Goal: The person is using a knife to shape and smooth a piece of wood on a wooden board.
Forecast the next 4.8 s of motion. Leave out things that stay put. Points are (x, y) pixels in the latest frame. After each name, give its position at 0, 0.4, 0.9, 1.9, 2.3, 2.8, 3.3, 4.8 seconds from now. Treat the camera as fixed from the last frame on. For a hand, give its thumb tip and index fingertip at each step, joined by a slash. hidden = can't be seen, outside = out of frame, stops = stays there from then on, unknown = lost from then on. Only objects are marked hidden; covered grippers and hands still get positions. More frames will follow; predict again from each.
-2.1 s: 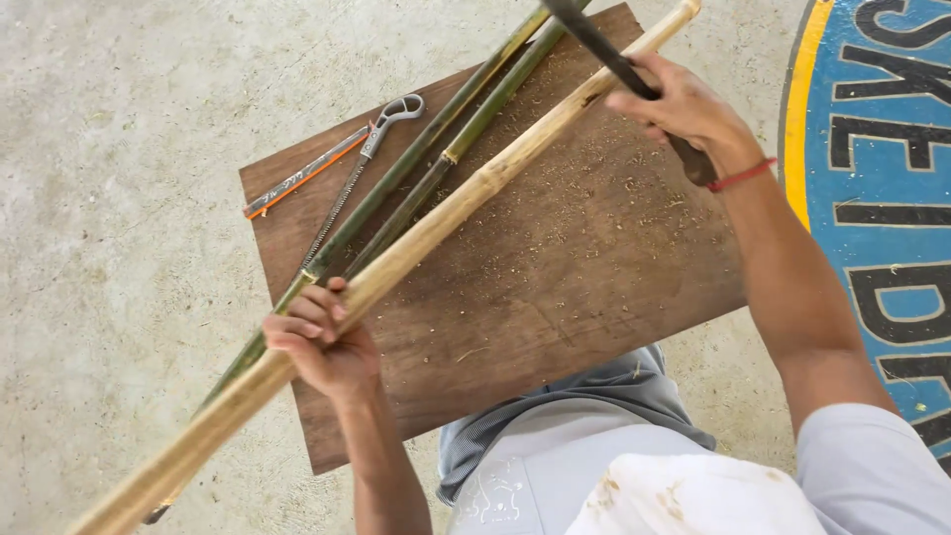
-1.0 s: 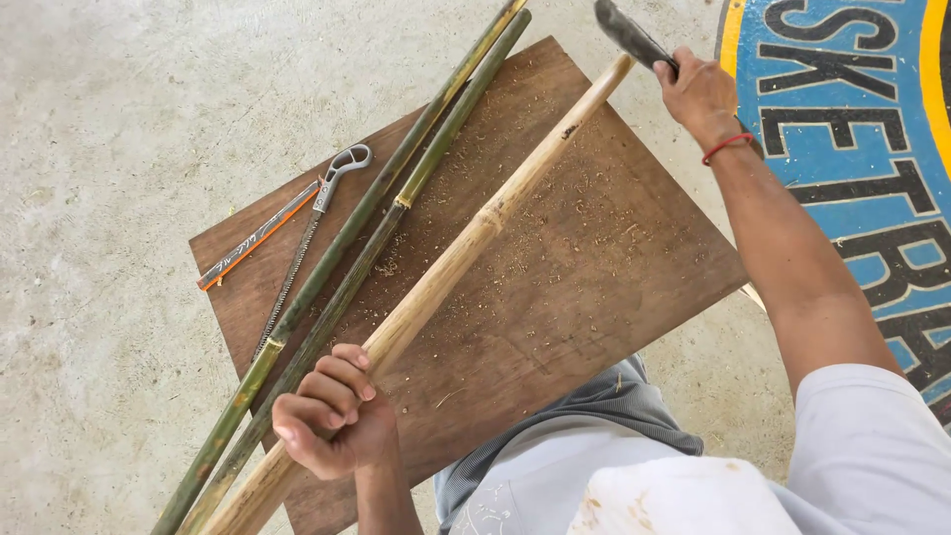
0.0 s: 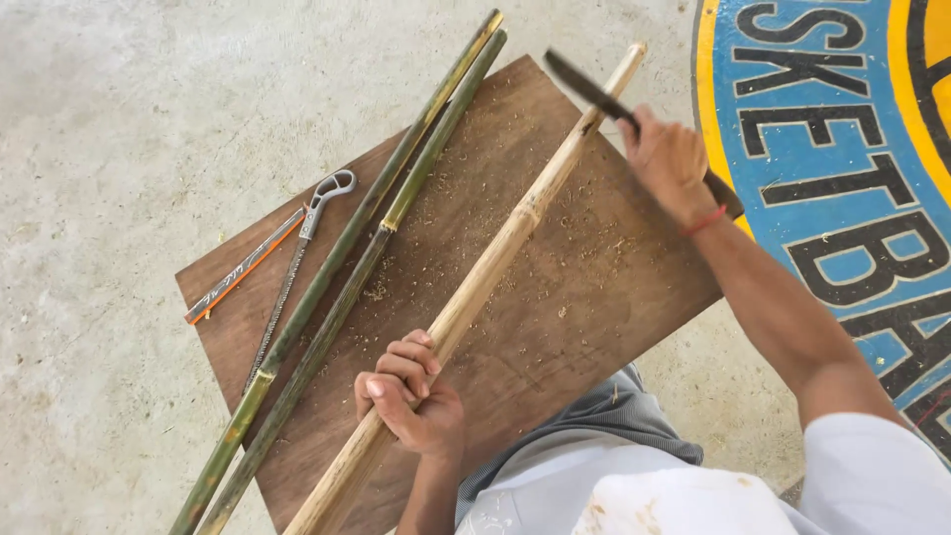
pale peeled bamboo pole: (470, 294) (458, 284) (447, 278) (451, 280) (451, 280) (447, 279) (437, 273) (459, 280)
dark-bladed machete knife: (633, 125) (654, 99) (681, 75) (625, 130) (653, 95) (665, 88) (663, 70) (654, 95)
left hand: (378, 377)/(404, 397) (335, 392)/(362, 397) (251, 455)/(309, 442) (277, 455)/(343, 421) (270, 466)/(337, 430) (265, 465)/(330, 427) (284, 452)/(344, 417) (326, 396)/(372, 390)
right hand: (622, 113)/(641, 120) (643, 95)/(658, 107) (671, 70)/(688, 79) (613, 136)/(625, 137) (647, 93)/(661, 99) (650, 91)/(664, 93) (651, 88)/(663, 83) (642, 90)/(659, 100)

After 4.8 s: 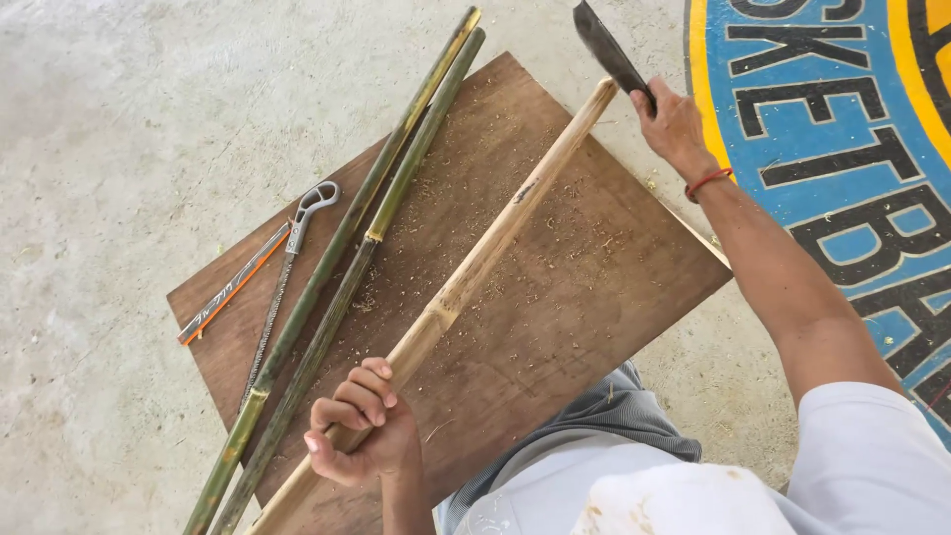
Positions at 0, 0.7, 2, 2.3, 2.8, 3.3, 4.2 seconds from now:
pale peeled bamboo pole: (446, 306) (448, 303) (472, 299) (474, 290) (476, 290) (454, 297) (453, 297)
dark-bladed machete knife: (645, 95) (644, 99) (666, 90) (657, 92) (606, 178) (644, 85) (653, 101)
left hand: (313, 437)/(361, 425) (337, 424)/(374, 422) (377, 433)/(409, 428) (380, 428)/(412, 420) (383, 431)/(416, 421) (330, 443)/(370, 435) (314, 440)/(361, 433)
right hand: (632, 92)/(650, 100) (634, 102)/(652, 106) (655, 93)/(671, 99) (648, 93)/(665, 102) (603, 180)/(619, 176) (632, 85)/(651, 93) (645, 102)/(660, 107)

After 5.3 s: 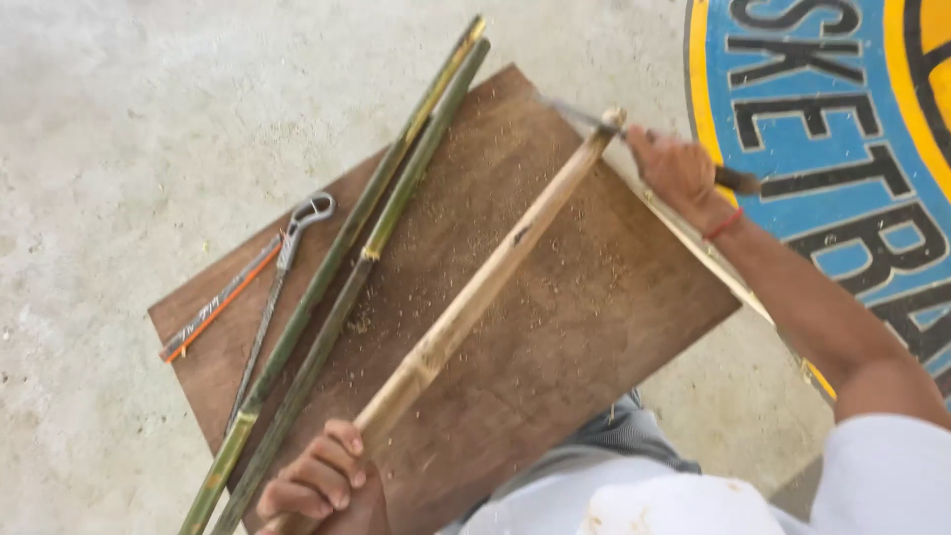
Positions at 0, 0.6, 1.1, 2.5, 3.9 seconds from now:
dark-bladed machete knife: (636, 138) (681, 121) (644, 127) (654, 122) (639, 116)
left hand: (268, 527)/(327, 510) (273, 506)/(323, 504) (240, 491)/(303, 499) (272, 474)/(320, 476) (316, 478)/(364, 472)
right hand: (635, 142)/(641, 142) (672, 123)/(682, 123) (642, 133)/(652, 136) (646, 124)/(655, 124) (631, 116)/(650, 125)

